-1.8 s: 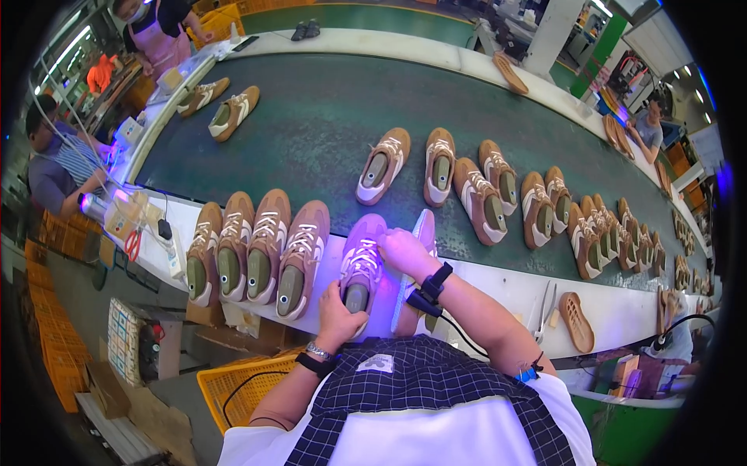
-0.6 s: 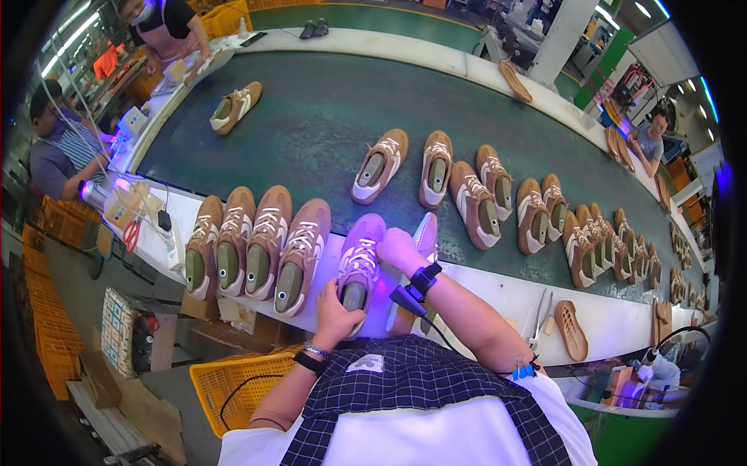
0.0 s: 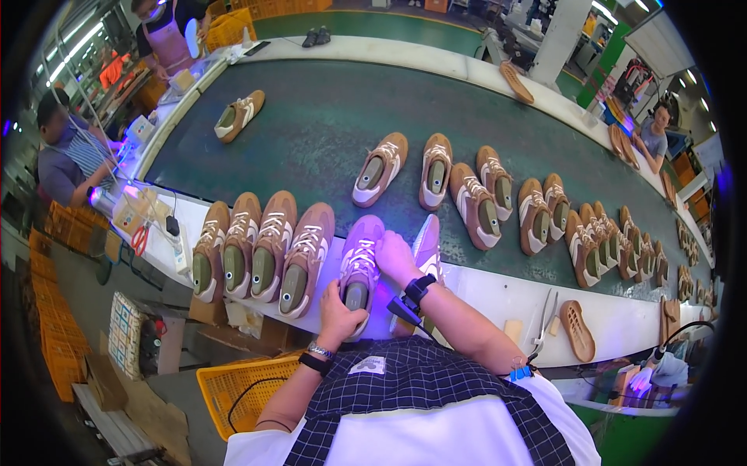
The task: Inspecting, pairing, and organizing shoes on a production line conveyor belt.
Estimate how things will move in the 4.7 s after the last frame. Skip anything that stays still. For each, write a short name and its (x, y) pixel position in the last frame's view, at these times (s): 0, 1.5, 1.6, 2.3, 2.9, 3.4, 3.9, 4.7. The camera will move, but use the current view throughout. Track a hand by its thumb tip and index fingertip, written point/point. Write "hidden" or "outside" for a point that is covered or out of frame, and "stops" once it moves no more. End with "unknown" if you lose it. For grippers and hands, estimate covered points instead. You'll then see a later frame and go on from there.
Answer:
brown sneaker with white stripes: (360, 267) (379, 276) (379, 276) (386, 275) (391, 277) (366, 256) (333, 258) (322, 262)
brown sneaker with white stripes: (425, 259) (425, 259) (425, 259) (425, 259) (425, 259) (425, 259) (425, 259) (375, 264)
left hand: (363, 310)/(338, 280) (327, 298)/(315, 266) (327, 298)/(315, 266) (328, 298)/(313, 265) (327, 299)/(313, 265) (342, 303)/(321, 275) (329, 305)/(311, 284) (334, 299)/(310, 272)
right hand: (378, 239)/(386, 240) (529, 316)/(528, 316) (533, 319)/(532, 318) (549, 329)/(548, 330) (531, 355)/(530, 356) (496, 318)/(504, 311) (491, 292)/(495, 288) (377, 283)/(395, 269)

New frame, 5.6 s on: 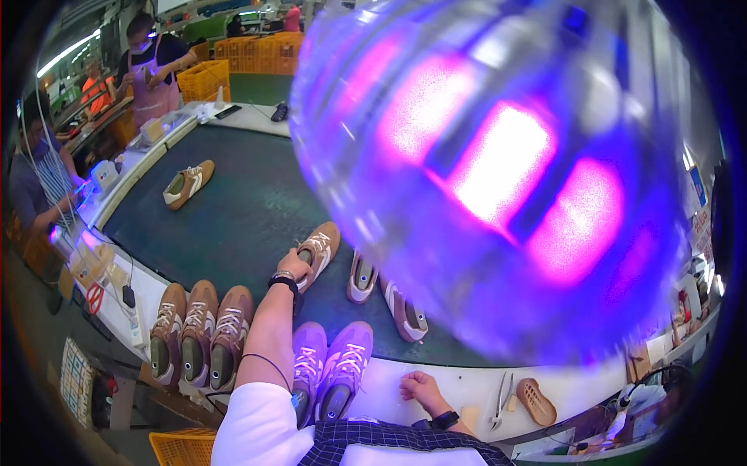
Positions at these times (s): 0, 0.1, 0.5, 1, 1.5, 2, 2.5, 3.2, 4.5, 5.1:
brown sneaker with white stripes: (344, 370) (344, 370) (344, 370) (342, 361) (349, 370) (344, 373) (339, 372) (342, 369) (318, 343) (306, 343)
brown sneaker with white stripes: (315, 254) (311, 262) (369, 323) (400, 383) (399, 382) (406, 380) (408, 379) (427, 381) (446, 373) (436, 371)
left hand: (310, 272)/(297, 255) (311, 269)/(301, 259) (363, 357)/(352, 323) (349, 391)/(322, 360) (358, 410)/(336, 369) (323, 408)/(337, 377) (308, 414)/(324, 392) (314, 422)/(327, 378) (318, 360)/(317, 331) (312, 360)/(308, 340)
right hand: (403, 380)/(402, 381) (410, 373)/(408, 374) (403, 364)/(426, 329) (385, 414)/(420, 383) (390, 409)/(413, 378) (421, 415)/(409, 383) (433, 420)/(413, 388) (448, 426)/(438, 377) (466, 378)/(457, 358) (459, 379)/(443, 365)

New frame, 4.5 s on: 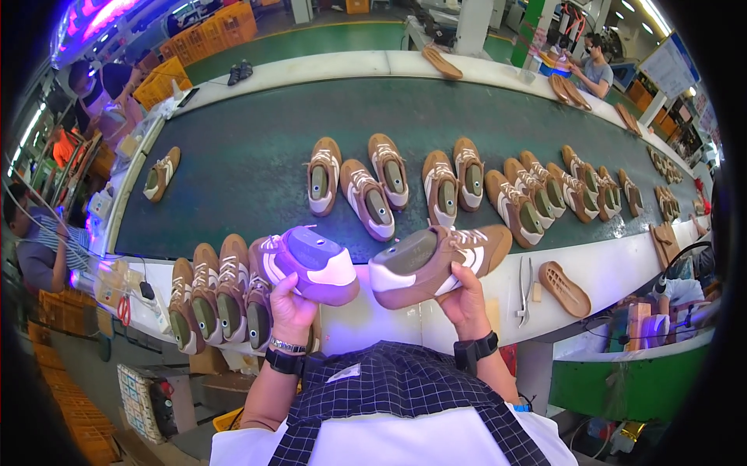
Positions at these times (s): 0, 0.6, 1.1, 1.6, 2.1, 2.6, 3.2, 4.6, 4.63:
brown sneaker with white stripes: (299, 334) (299, 334) (299, 334) (299, 334) (299, 334) (299, 334) (279, 287) (299, 266) (293, 262)
brown sneaker with white stripes: (308, 264) (298, 269) (301, 270) (295, 274) (259, 229) (220, 193) stops
brown sneaker with white stripes: (437, 264) (426, 266) (423, 269) (430, 270) (421, 287) (387, 238) (245, 124) stops
brown sneaker with white stripes: (323, 176) (323, 176) (323, 176) (323, 176) (323, 176) (323, 176) (320, 175) (412, 247) (409, 240)
left hand: (296, 275)/(294, 249) (293, 278)/(290, 261) (298, 280)/(295, 262) (300, 286)/(291, 262) (237, 236)/(262, 223) (258, 261)/(256, 253) (331, 341)/(291, 325) (333, 341)/(286, 276) (327, 338)/(286, 271)
right hand: (456, 264)/(445, 246) (448, 267)/(433, 257) (445, 269)/(430, 260) (445, 271)/(434, 259) (443, 283)/(426, 277) (424, 230)/(392, 240) (305, 195)/(332, 184) (437, 311)/(432, 246) (441, 305)/(433, 240)

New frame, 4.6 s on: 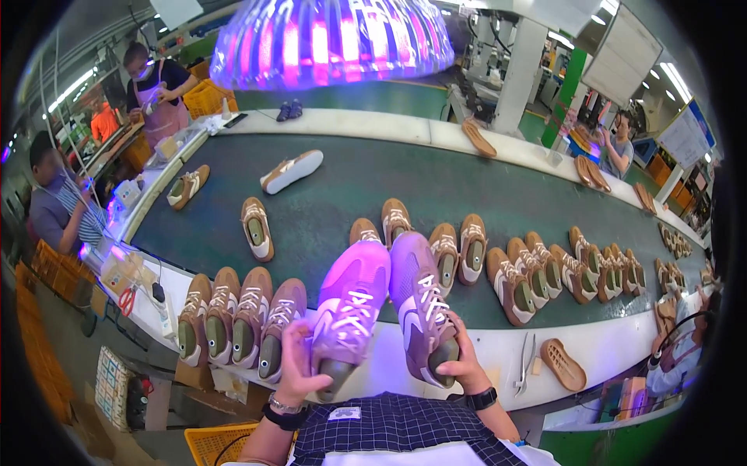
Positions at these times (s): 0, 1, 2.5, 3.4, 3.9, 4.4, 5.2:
brown sneaker with white stripes: (348, 312) (346, 325) (336, 309) (336, 314) (333, 319) (283, 225) (283, 225)
brown sneaker with white stripes: (421, 306) (418, 328) (444, 318) (443, 325) (442, 333) (423, 347) (339, 172)
brown sneaker with white stripes: (365, 233) (365, 233) (365, 233) (365, 233) (365, 233) (365, 233) (355, 252)
left hand: (336, 377)/(310, 313) (323, 337)/(349, 324) (319, 311)/(328, 299) (322, 316)/(327, 304) (307, 307)/(320, 295) (278, 268)/(277, 266) (324, 326)/(326, 318)
right hand: (441, 365)/(443, 310) (438, 332)/(410, 327) (454, 322)/(445, 312) (449, 326)/(442, 316) (453, 336)/(443, 324) (444, 347)/(423, 348) (354, 276)/(373, 267)

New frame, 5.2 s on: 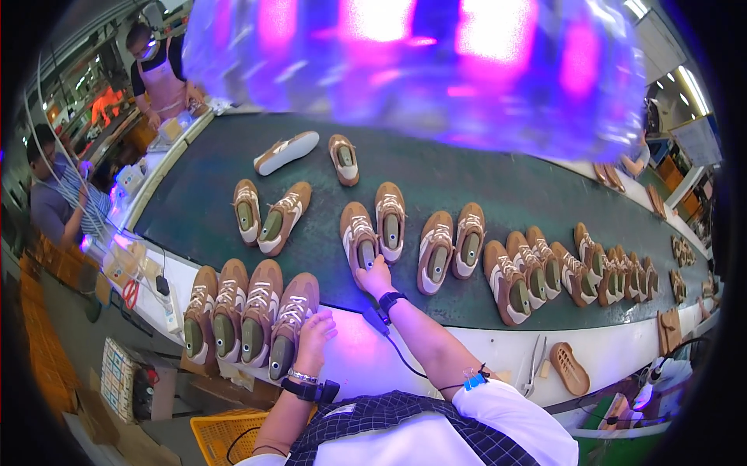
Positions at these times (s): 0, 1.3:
brown sneaker with white stripes: (360, 243) (345, 336)
brown sneaker with white stripes: (390, 220) (432, 266)
left hand: (327, 321)/(328, 312) (337, 367)/(332, 338)
right hand: (358, 268)/(377, 258) (450, 300)/(434, 282)

